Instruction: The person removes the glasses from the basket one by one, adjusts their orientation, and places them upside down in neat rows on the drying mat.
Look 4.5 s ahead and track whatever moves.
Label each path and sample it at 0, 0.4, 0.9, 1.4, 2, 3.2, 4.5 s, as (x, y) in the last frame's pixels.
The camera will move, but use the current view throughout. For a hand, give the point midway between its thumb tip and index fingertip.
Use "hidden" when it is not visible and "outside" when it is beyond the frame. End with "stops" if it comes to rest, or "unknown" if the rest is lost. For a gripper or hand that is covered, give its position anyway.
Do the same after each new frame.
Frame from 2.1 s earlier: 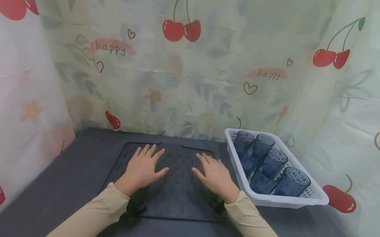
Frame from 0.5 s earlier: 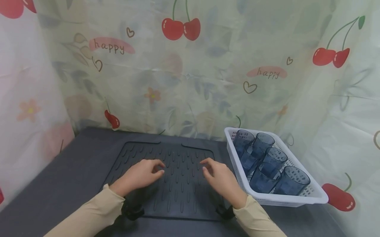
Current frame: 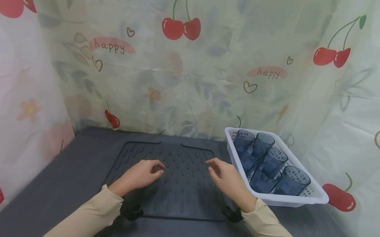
right hand: (207, 164) (214, 159) (229, 151) (249, 143) (271, 143) (285, 151) (284, 160)

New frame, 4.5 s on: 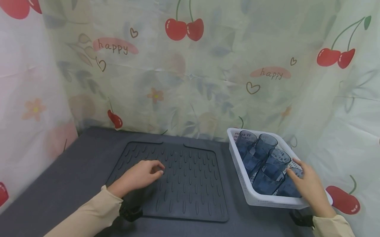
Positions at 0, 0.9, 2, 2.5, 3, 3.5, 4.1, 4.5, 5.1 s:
blue translucent drinking glass: (291, 184) (291, 184) (293, 184) (293, 183) (293, 183) (294, 183) (298, 181) (304, 180) (315, 171)
right hand: (287, 161) (290, 166) (289, 171) (289, 172) (290, 172) (290, 171) (296, 167) (304, 164) (319, 159)

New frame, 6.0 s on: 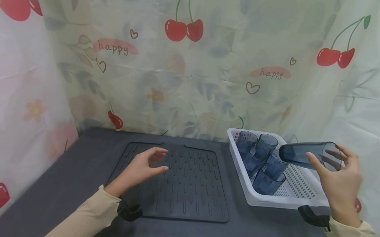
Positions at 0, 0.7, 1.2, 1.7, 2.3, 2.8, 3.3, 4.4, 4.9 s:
blue translucent drinking glass: (310, 155) (280, 150) (257, 152) (239, 156) (223, 158) (212, 159) (204, 163) (197, 166) (193, 167)
left hand: (169, 158) (172, 156) (174, 156) (175, 155) (181, 156) (183, 157) (185, 159) (188, 164) (186, 166)
right hand: (318, 147) (290, 143) (265, 144) (247, 148) (233, 151) (224, 151) (216, 154) (209, 156) (206, 157)

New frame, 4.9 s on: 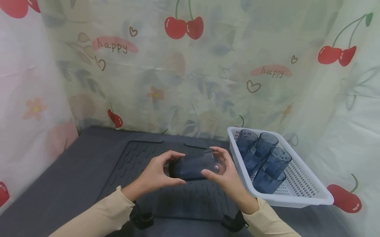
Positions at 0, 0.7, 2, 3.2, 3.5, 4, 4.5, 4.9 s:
blue translucent drinking glass: (194, 167) (192, 167) (177, 160) (146, 133) (142, 132) (142, 138) (143, 142) (143, 143)
left hand: (187, 166) (182, 157) (178, 147) (151, 119) (148, 119) (146, 123) (149, 128) (148, 129)
right hand: (206, 157) (203, 168) (204, 193) stops

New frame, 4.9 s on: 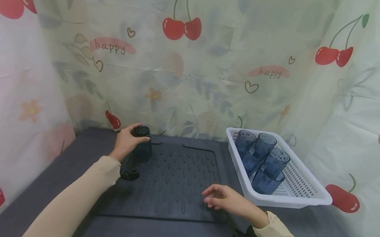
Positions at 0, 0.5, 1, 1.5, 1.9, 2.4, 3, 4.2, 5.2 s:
right hand: (203, 193) (203, 194) (202, 194) (201, 194) (202, 195) (202, 196) (202, 196) (201, 197) (214, 179)

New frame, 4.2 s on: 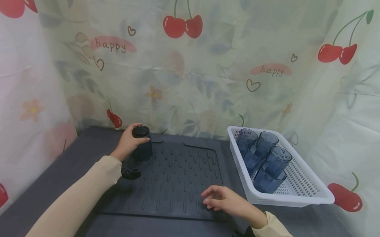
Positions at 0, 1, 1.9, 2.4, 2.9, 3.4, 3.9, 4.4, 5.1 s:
right hand: (203, 196) (215, 178) (264, 145) (270, 148) (267, 156) (265, 160) (265, 163) (265, 164) (265, 167)

